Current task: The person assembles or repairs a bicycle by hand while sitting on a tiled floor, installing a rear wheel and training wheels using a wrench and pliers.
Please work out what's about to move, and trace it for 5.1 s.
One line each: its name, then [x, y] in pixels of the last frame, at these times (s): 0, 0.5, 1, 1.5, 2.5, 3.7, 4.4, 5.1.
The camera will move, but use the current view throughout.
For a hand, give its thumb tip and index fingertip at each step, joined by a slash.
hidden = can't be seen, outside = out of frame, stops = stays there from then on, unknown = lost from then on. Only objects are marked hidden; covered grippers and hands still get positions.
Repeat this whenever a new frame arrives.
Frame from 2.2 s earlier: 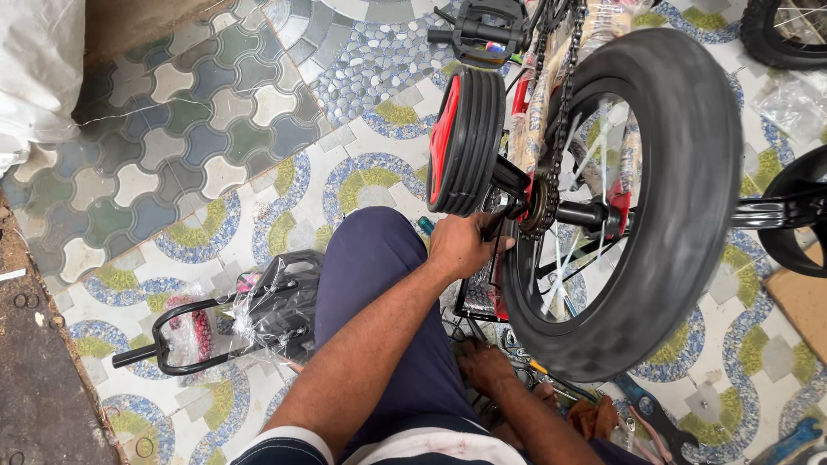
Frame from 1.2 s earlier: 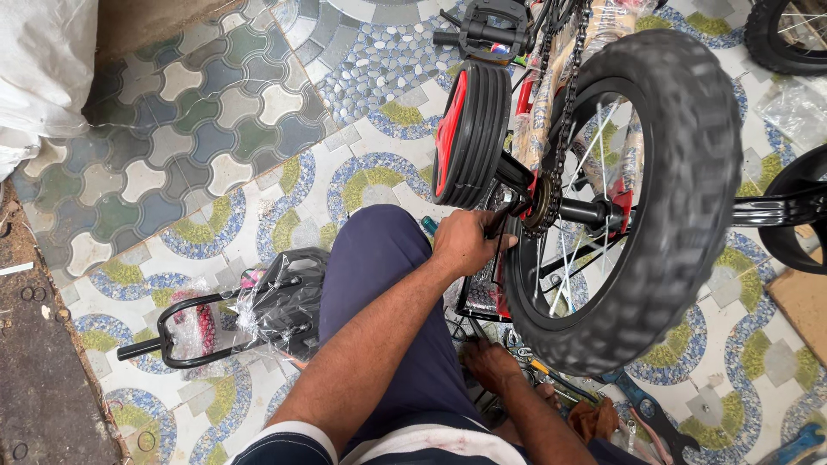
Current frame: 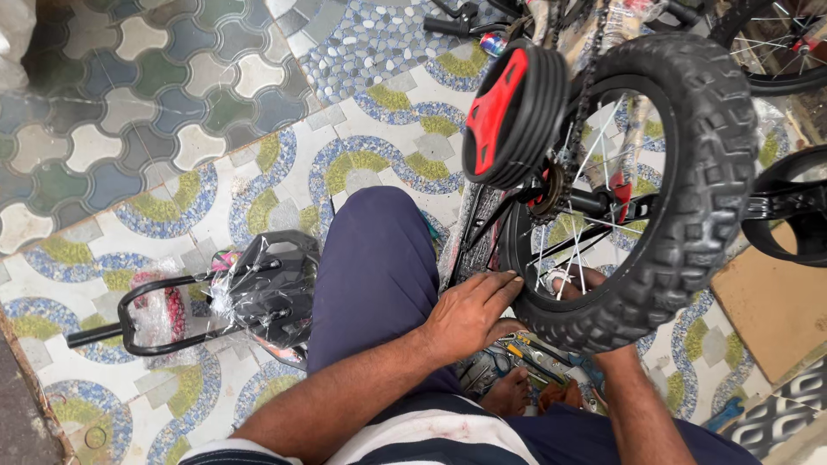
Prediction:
small round silver spoke wrench: [558, 283] [545, 265] [563, 268] [586, 275] [553, 262] [536, 268] [541, 267] [573, 252]
right hand: [558, 285]/[570, 272] [555, 267]/[560, 249] [560, 268]/[573, 253] [584, 276]/[583, 261] [554, 268]/[561, 247] [534, 261]/[539, 254] [539, 270]/[548, 250] [572, 258]/[590, 245]

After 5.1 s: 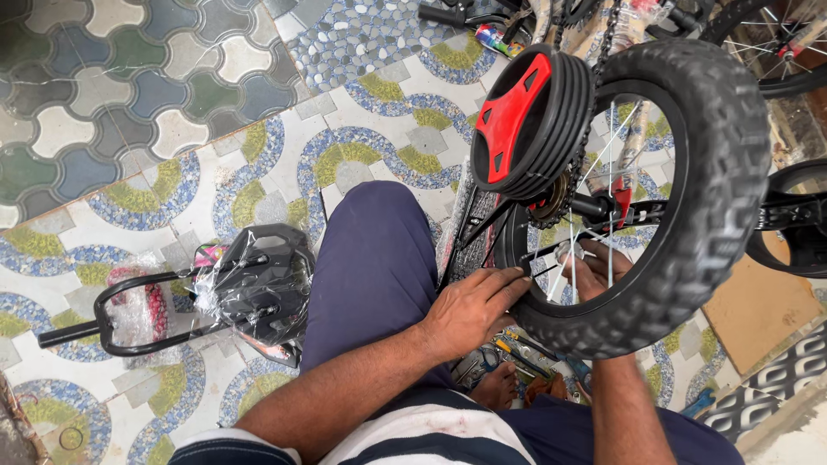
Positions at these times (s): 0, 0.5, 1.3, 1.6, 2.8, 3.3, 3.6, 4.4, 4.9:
black knobby bicycle rear wheel: [631, 201] [634, 205] [629, 209] [621, 208] [628, 210] [622, 214] [617, 210] [605, 203] [641, 211]
small round silver spoke wrench: [569, 253] [546, 279] [545, 280] [545, 288] [534, 256] [529, 258] [534, 262] [532, 245] [711, 313]
left hand: [512, 330]/[528, 282] [506, 318]/[518, 270] [505, 317]/[519, 273] [506, 318]/[518, 272] [524, 345]/[530, 293] [525, 345]/[531, 296] [528, 347]/[533, 298] [493, 241]/[484, 227] [505, 233]/[479, 222]
right hand: [568, 260]/[585, 247] [556, 286]/[555, 267] [542, 283]/[542, 257] [546, 285]/[565, 268] [545, 261]/[551, 245] [540, 267]/[538, 241] [534, 265]/[534, 247] [535, 252]/[550, 243] [681, 345]/[673, 319]

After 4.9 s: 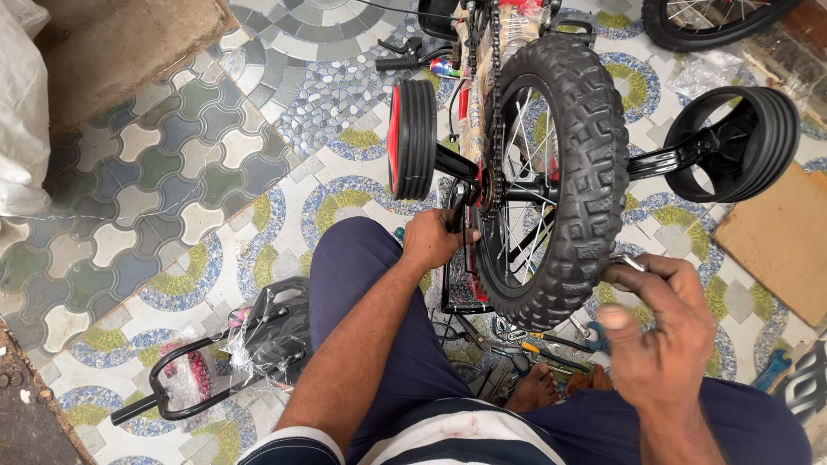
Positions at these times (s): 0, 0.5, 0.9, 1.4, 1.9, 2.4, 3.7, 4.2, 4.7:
small round silver spoke wrench: [633, 262] [654, 246] [672, 232] hidden hidden hidden hidden hidden [528, 269]
left hand: [480, 237]/[456, 232] [480, 238]/[452, 239] [480, 237]/[453, 239] [478, 236]/[453, 238] [477, 235]/[455, 234] [478, 236]/[454, 234] [477, 235]/[454, 234] [477, 240]/[451, 239] [503, 343]/[492, 289]
right hand: [605, 299]/[610, 277] [518, 339]/[538, 324] [637, 274]/[643, 246] [512, 342]/[537, 329] [519, 341]/[545, 332] [510, 341]/[540, 335] [492, 336]/[526, 312] [543, 334]/[565, 306] [530, 270]/[531, 254]

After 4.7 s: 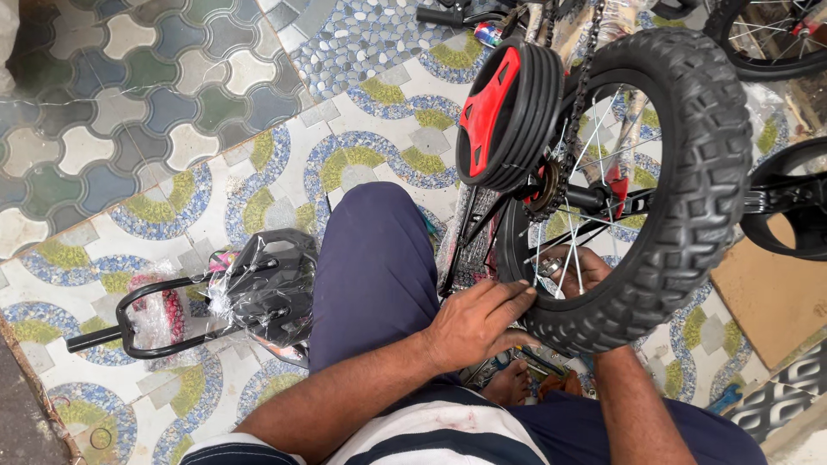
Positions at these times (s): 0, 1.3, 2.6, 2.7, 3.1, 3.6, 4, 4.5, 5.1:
small round silver spoke wrench: [549, 267] [534, 258] [559, 249] [551, 249] [545, 260] [536, 260] [539, 259] [536, 257] [582, 259]
left hand: [530, 345]/[531, 288] [532, 349]/[531, 293] [523, 343]/[530, 287] [523, 336]/[528, 287] [523, 332]/[527, 289] [520, 329]/[525, 288] [522, 331]/[526, 288] [526, 342]/[529, 288] [525, 335]/[525, 281]
right hand: [552, 269]/[556, 253] [535, 263]/[546, 239] [563, 252]/[567, 232] [558, 254]/[563, 236] [545, 259]/[561, 251] [546, 267]/[544, 236] [532, 261]/[538, 241] [542, 265]/[549, 234] [583, 261]/[590, 246]

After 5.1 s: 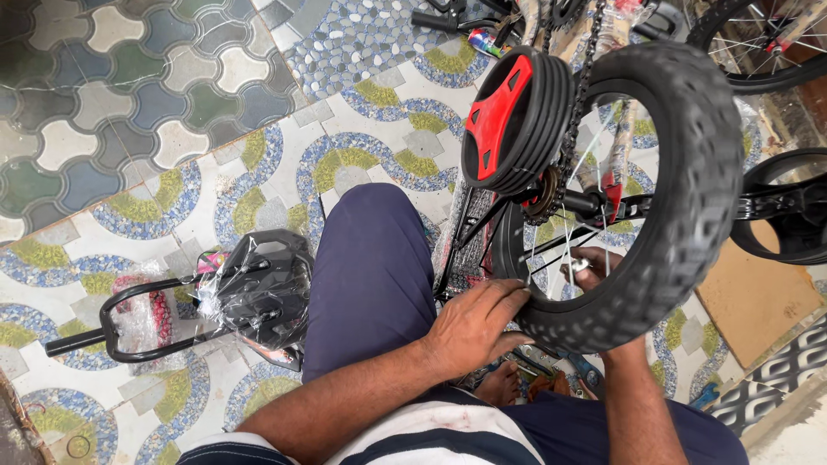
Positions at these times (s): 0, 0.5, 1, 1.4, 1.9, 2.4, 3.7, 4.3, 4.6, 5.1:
black knobby bicycle rear wheel: [615, 201] [620, 204] [616, 204] [616, 202] [618, 201] [612, 211] [638, 209] [602, 196] [641, 198] [589, 192]
small round silver spoke wrench: [575, 267] [545, 273] [538, 272] [534, 272] [536, 271] [532, 269] [689, 291] [610, 336] hidden hidden
left hand: [522, 342]/[523, 289] [507, 328]/[516, 281] [507, 327]/[515, 281] [511, 330]/[517, 284] [508, 326]/[515, 281] [501, 326]/[513, 282] [503, 232]/[482, 217] stops
right hand: [577, 270]/[582, 255] [550, 273]/[557, 261] [545, 261]/[551, 259] [538, 272]/[539, 247] [546, 281]/[549, 259] [536, 274]/[544, 249] [634, 321]/[661, 297] [594, 326]/[604, 307] [650, 320]/[676, 287] [510, 338]/[529, 330]

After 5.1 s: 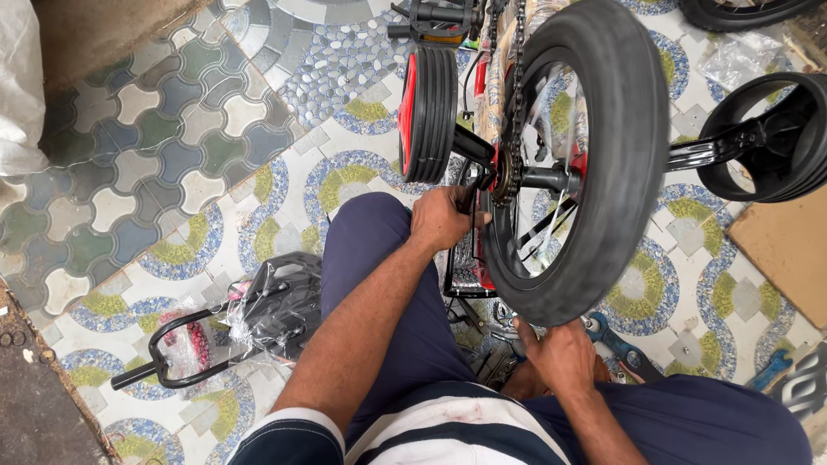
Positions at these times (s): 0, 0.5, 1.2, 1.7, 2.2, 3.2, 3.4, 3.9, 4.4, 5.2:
black knobby bicycle rear wheel: [574, 168] [570, 170] [568, 169] [573, 172] [567, 170] [587, 177] [589, 176] [587, 178] [580, 172] [576, 173]
small round silver spoke wrench: hidden hidden hidden hidden hidden [531, 255] [525, 257] [523, 254] [519, 253] [554, 241]
left hand: [488, 220]/[468, 211] [488, 222]/[468, 211] [488, 221]/[468, 213] [487, 221]/[467, 214] [486, 222]/[466, 215] [500, 318]/[497, 278] [501, 319]/[498, 278] [501, 318]/[498, 279] [505, 318]/[498, 277] [505, 325]/[500, 284]
right hand: [517, 327]/[538, 317] [509, 334]/[536, 322] [501, 337]/[531, 320] [495, 335]/[535, 311] [499, 319]/[531, 300] [538, 254]/[547, 237] [522, 251]/[538, 242] [528, 261]/[525, 235] [504, 252]/[524, 234] [556, 246]/[554, 229]

